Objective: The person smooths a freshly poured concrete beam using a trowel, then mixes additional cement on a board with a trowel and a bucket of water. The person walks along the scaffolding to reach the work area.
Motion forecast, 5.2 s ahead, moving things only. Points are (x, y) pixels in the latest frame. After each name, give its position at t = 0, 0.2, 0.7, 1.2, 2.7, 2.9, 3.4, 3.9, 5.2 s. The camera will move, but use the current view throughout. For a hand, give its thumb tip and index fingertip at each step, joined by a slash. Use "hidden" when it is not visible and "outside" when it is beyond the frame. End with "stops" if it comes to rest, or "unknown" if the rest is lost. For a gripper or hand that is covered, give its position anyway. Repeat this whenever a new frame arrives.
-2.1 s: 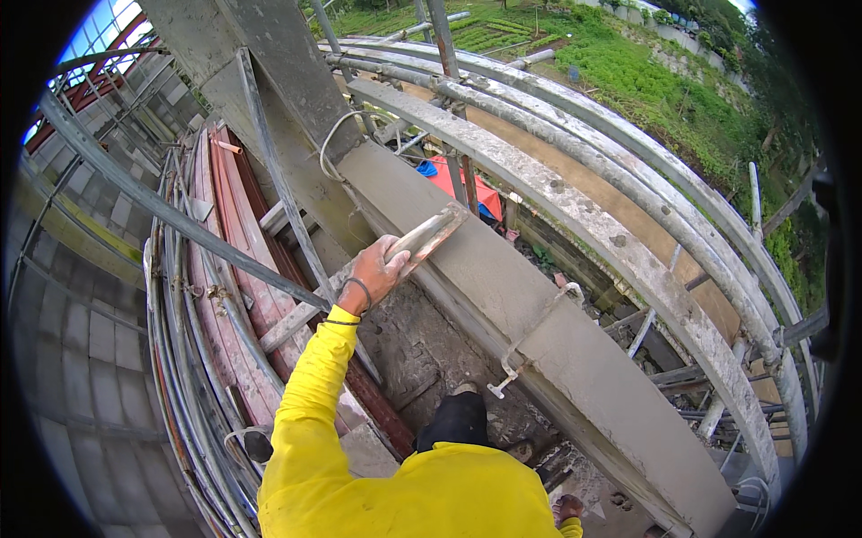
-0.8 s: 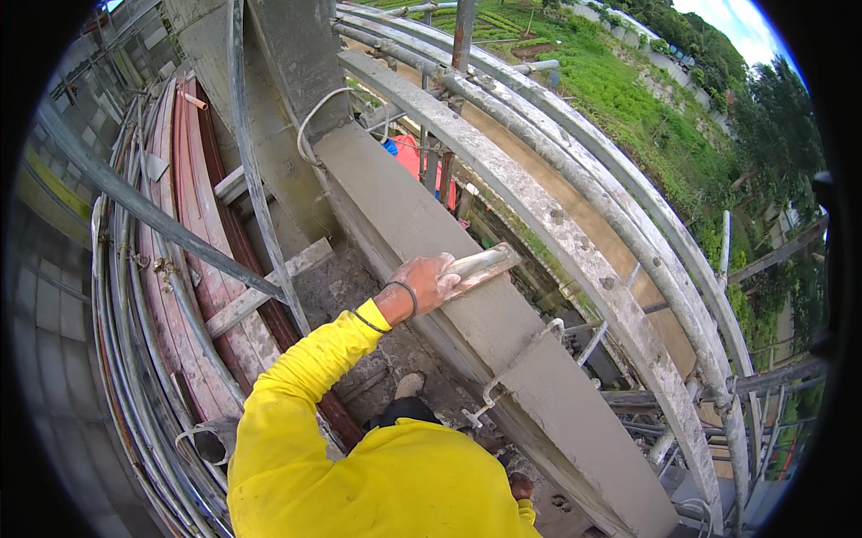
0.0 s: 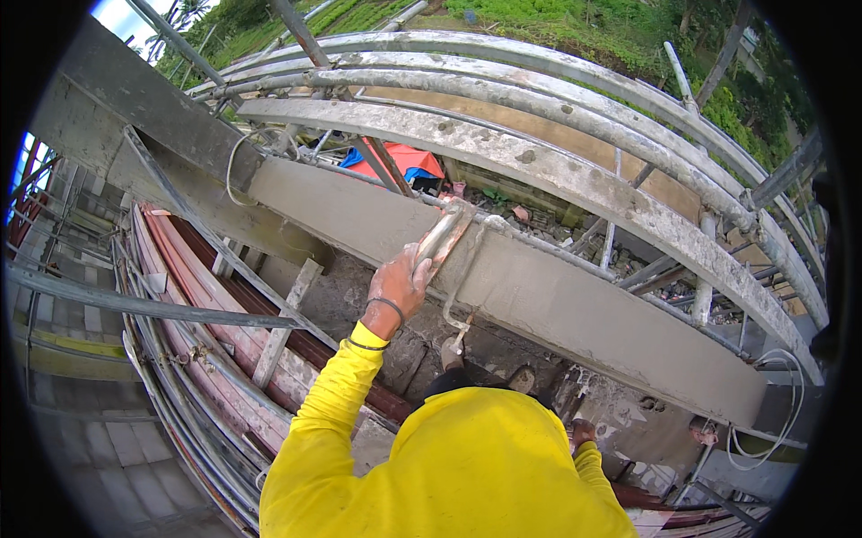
wooden hand float: (434, 250) (371, 234) (562, 327) (522, 296) (571, 326) (530, 317) (659, 370) (494, 295) (740, 416)
left hand: (425, 261)/(415, 246) (371, 241)/(361, 236) (549, 342)/(558, 303) (517, 303)/(521, 266) (564, 332)/(573, 297) (539, 318)/(537, 277) (656, 384)/(672, 351) (495, 310)/(495, 270) (739, 437)/(753, 402)
right hand: (572, 421)/(571, 419) (579, 415)/(576, 413) (548, 418)/(546, 416) (565, 418)/(564, 418) (555, 424)/(553, 426) (554, 428)/(553, 429) (572, 425)/(568, 426) (584, 432)/(581, 430) (588, 462)/(586, 459)

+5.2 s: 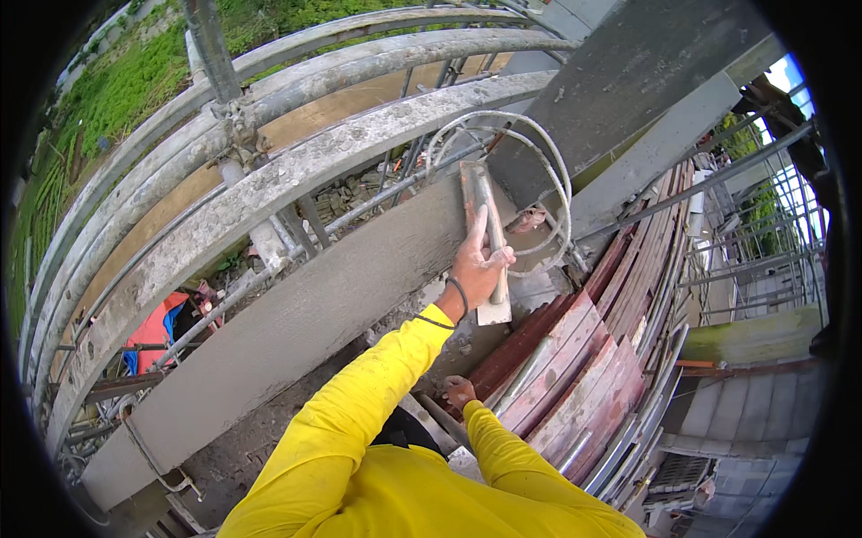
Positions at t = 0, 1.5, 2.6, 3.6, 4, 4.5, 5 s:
wooden hand float: (485, 239) (490, 244) (414, 281) (219, 421) (139, 491) (142, 466) (122, 478)
left hand: (512, 255)/(488, 209) (510, 262)/(489, 222) (443, 305)/(411, 263) (236, 440)/(209, 400) (149, 508)/(128, 480) (147, 474)/(129, 456) (123, 486)/(112, 470)
right hand: (447, 385)/(443, 385) (440, 396)/(439, 395) (451, 386)/(449, 387) (424, 397)/(425, 399) (413, 389)/(412, 386) (413, 394)/(410, 396) (419, 393)/(415, 400)

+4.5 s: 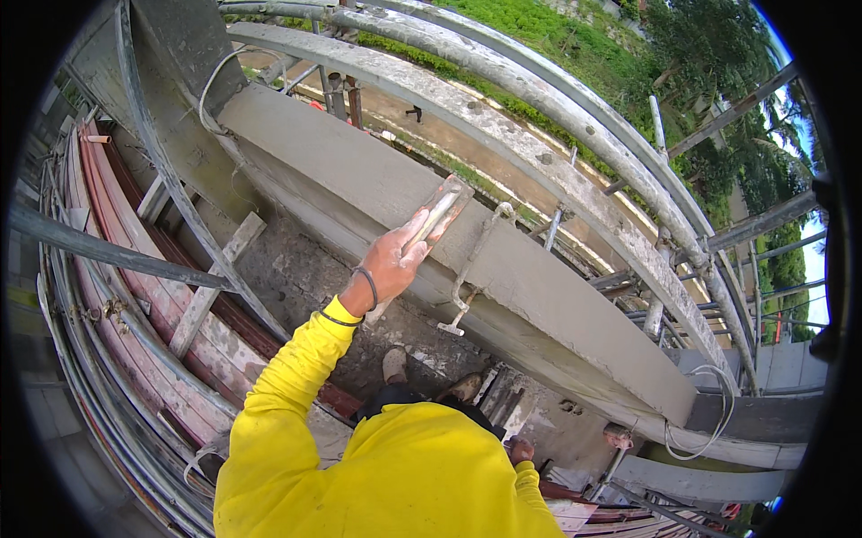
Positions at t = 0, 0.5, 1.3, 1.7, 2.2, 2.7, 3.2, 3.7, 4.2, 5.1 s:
wooden hand float: (424, 235) (340, 183) (327, 152) (245, 107) (316, 157) (333, 168) (423, 235) (404, 232) (435, 246) (381, 192)
metal C-clamp: (474, 262) (474, 262) (474, 262) (474, 262) (474, 262) (474, 262) (474, 262) (479, 256) (494, 262) (491, 273)
left hand: (419, 244)/(422, 210) (331, 185)/(337, 162) (311, 158)/(313, 136) (236, 109)/(238, 102) (309, 151)/(311, 138) (336, 164)/(336, 146) (415, 231)/(413, 208) (400, 235)/(399, 205) (433, 255)/(438, 221) (366, 201)/(368, 167)
right hand: (514, 438)/(510, 437) (519, 441)/(512, 442) (531, 398)/(528, 396) (503, 412)/(500, 410) (499, 394)/(495, 392) (491, 411)/(488, 408) (494, 394)/(491, 394) (439, 301)/(460, 319) (453, 300)/(457, 321) (514, 384)/(514, 391)

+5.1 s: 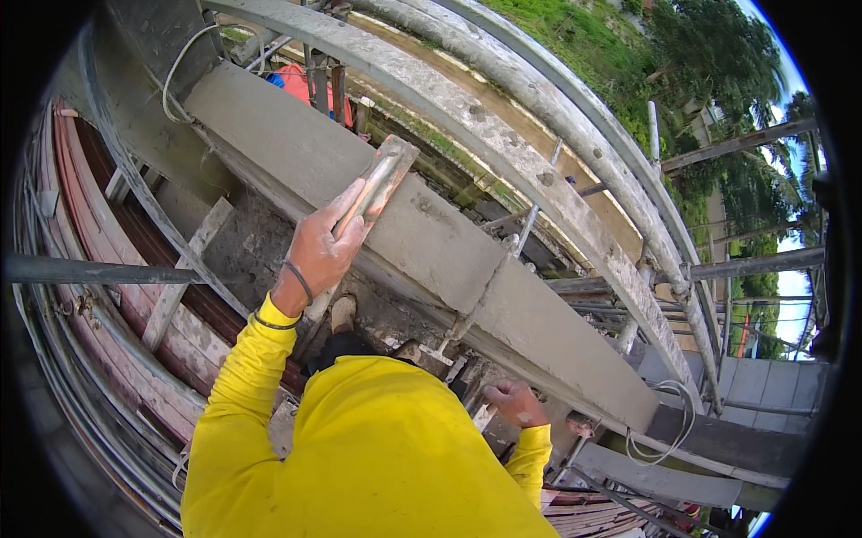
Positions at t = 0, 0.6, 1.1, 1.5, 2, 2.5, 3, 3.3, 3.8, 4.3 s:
wooden hand float: (368, 208) (318, 230) (363, 234) (411, 242) (381, 225) (336, 188) (451, 266) (328, 178) (209, 103) (352, 197)
left hand: (351, 219)/(354, 177) (311, 249)/(303, 208) (355, 261)/(353, 220) (402, 260)/(410, 223) (380, 219)/(380, 189) (335, 185)/(334, 153) (446, 280)/(453, 244) (320, 185)/(320, 153) (205, 96)/(204, 91) (356, 186)/(357, 177)
right hand: (488, 390)/(488, 395) (430, 213)/(421, 199) (502, 183)/(506, 174) (560, 272)/(561, 263) (586, 284)/(587, 279) (591, 322)/(593, 313) (589, 334)/(590, 324) (589, 347)/(590, 339) (596, 357)/(597, 350) (576, 359)/(579, 351)

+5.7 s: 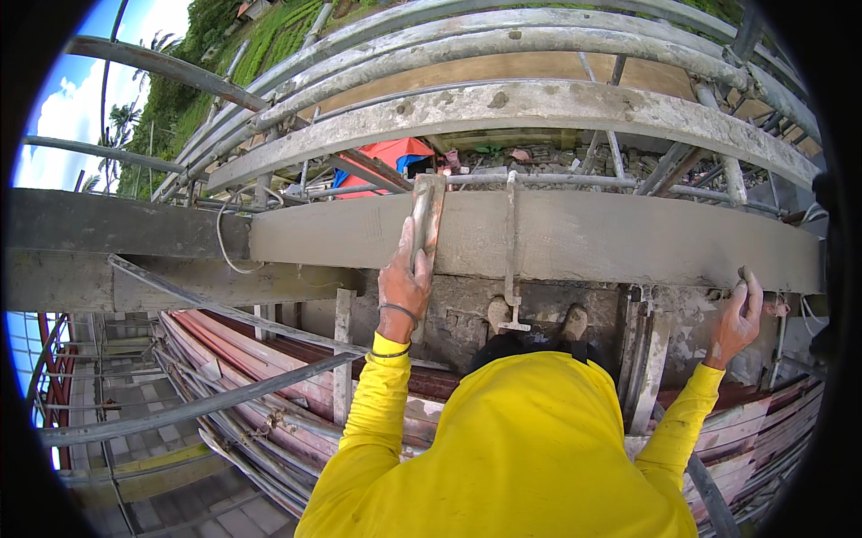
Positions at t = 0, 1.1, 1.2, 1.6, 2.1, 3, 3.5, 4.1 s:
wooden hand float: (424, 242) (284, 248) (267, 255) (281, 244) (410, 243) (353, 238) (402, 237) (387, 262)
left hand: (421, 254)/(409, 219) (279, 259)/(277, 254) (262, 256)/(261, 255) (276, 244)/(276, 244) (407, 265)/(396, 236) (355, 254)/(342, 225) (401, 261)/(390, 225) (378, 270)/(367, 241)
right hand: (745, 286)/(747, 269) (745, 250)/(748, 236) (738, 245)/(741, 230) (709, 237)/(711, 221) (713, 229)/(710, 213) (750, 291)/(753, 276) (722, 355)/(733, 345) (621, 380)/(617, 379)

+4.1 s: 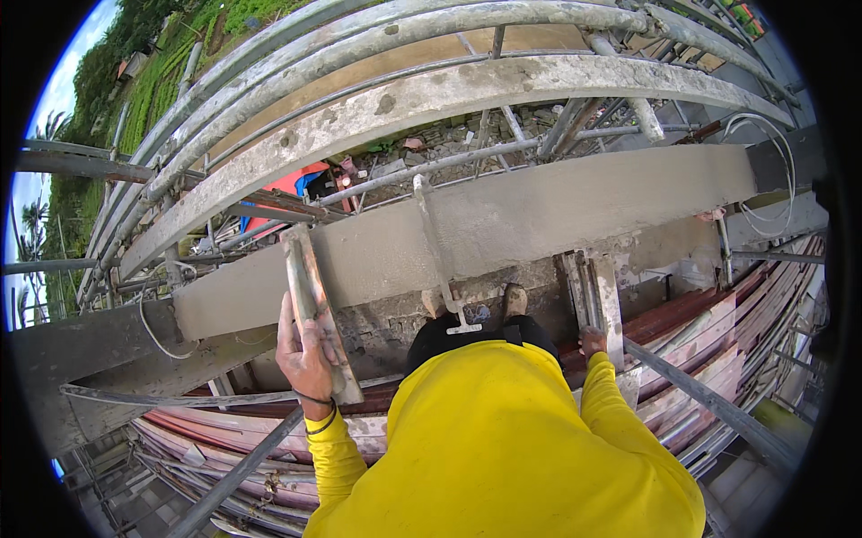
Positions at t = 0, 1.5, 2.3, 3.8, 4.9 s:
wooden hand float: (315, 309) (266, 316) (261, 322) (361, 335) (546, 336)
left hand: (309, 321)/(289, 294) (266, 321)/(245, 305) (245, 332)/(248, 329) (367, 367)/(364, 342) (534, 361)/(555, 339)
right hand: (583, 331)/(578, 331) (614, 278)/(610, 277) (607, 248)/(603, 245) (579, 342)/(575, 341) (553, 362)/(539, 358)

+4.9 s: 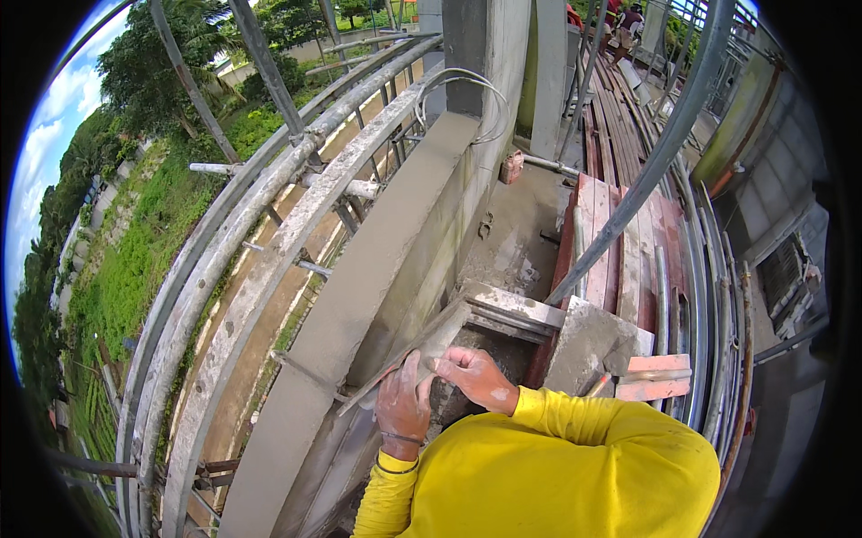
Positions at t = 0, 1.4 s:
wooden hand float: (411, 356) (437, 297)
left hand: (429, 378)/(414, 351) (396, 448)/(391, 442)
right hand: (436, 364)/(434, 374) (451, 282)/(449, 292)

